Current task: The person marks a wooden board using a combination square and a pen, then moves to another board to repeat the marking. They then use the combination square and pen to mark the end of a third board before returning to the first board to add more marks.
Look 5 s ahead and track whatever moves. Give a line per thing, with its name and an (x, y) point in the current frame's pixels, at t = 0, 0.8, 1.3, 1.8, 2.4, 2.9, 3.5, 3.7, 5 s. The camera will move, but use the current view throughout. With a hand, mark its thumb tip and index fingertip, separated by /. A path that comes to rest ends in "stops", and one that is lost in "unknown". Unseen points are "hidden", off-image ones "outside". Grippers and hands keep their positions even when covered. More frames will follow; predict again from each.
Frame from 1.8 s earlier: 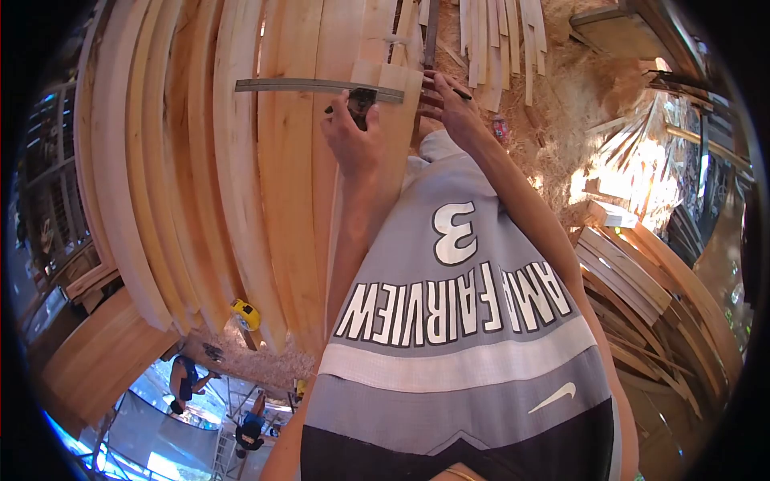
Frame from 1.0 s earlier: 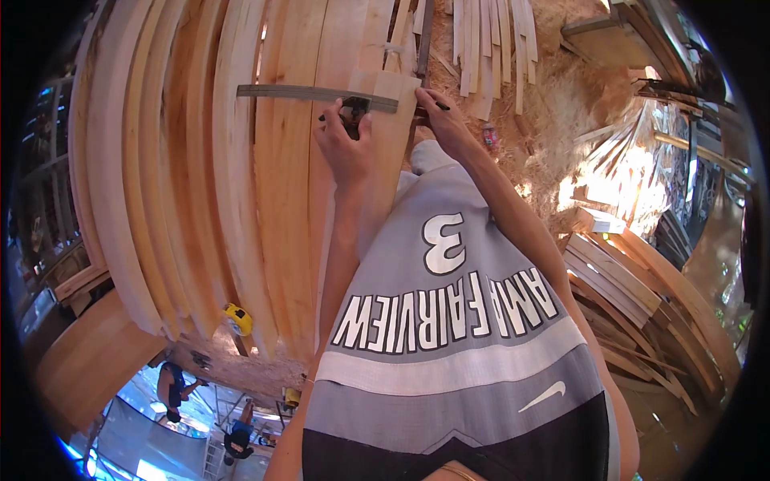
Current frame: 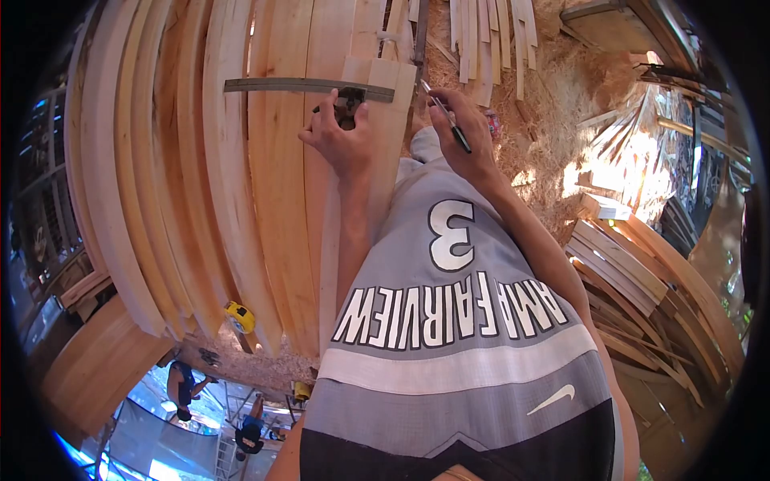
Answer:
combination square with steel blade and black head: (332, 90) (332, 90) (334, 101) (326, 112) (333, 122) (336, 119) (334, 122) (332, 124) (347, 84)
black and white pen: (449, 118) (453, 110) (446, 88) (440, 117) (439, 197) (414, 184) (407, 191) (410, 197) (423, 146)
left hand: (364, 109)/(338, 94) (363, 106)/(339, 94) (370, 121)/(343, 105) (354, 137)/(336, 118) (360, 145)/(337, 128) (362, 140)/(338, 125) (360, 143)/(336, 128) (360, 146)/(335, 129) (374, 105)/(349, 87)
right hand: (437, 110)/(437, 96) (435, 96)/(438, 80) (429, 78)/(417, 81) (421, 101)/(408, 105) (432, 187)/(438, 172) (407, 178)/(415, 165) (401, 185)/(409, 174) (402, 190)/(410, 175) (413, 139)/(426, 121)

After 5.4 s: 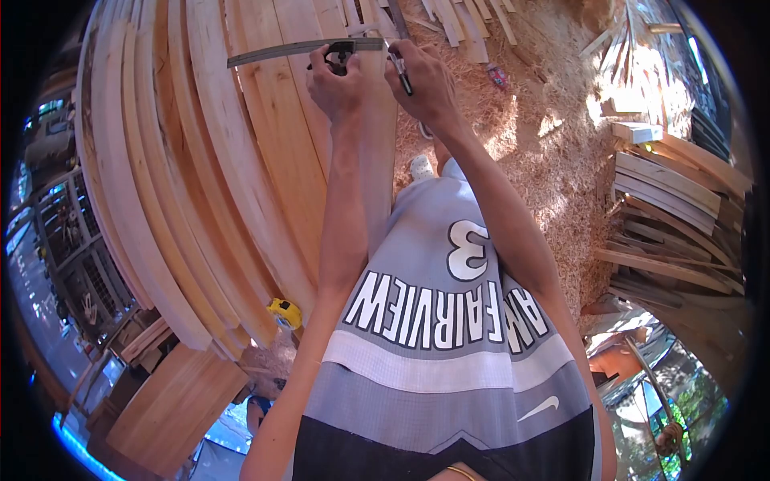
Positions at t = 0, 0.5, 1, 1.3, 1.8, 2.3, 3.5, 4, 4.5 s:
combination square with steel blade and black head: (325, 48) (324, 58) (323, 68) (324, 75) (325, 82) (324, 72) (311, 87) (308, 88) (316, 81)
black and white pen: (399, 71) (397, 92) (396, 106) (396, 113) (413, 107) (431, 102) (478, 84) (434, 101) (423, 101)
left hand: (355, 58)/(328, 51) (354, 67)/(328, 60) (354, 80)/(328, 71) (355, 87)/(329, 78) (357, 96)/(330, 86) (354, 83)/(328, 76) (331, 98)/(308, 94) (336, 94)/(307, 98) (346, 90)/(331, 82)
right hand: (391, 65)/(396, 51) (389, 87)/(394, 70) (388, 101)/(392, 86) (388, 109)/(393, 92) (404, 104)/(407, 88) (420, 97)/(421, 84) (471, 65)/(457, 56) (433, 90)/(421, 88) (410, 94)/(408, 83)

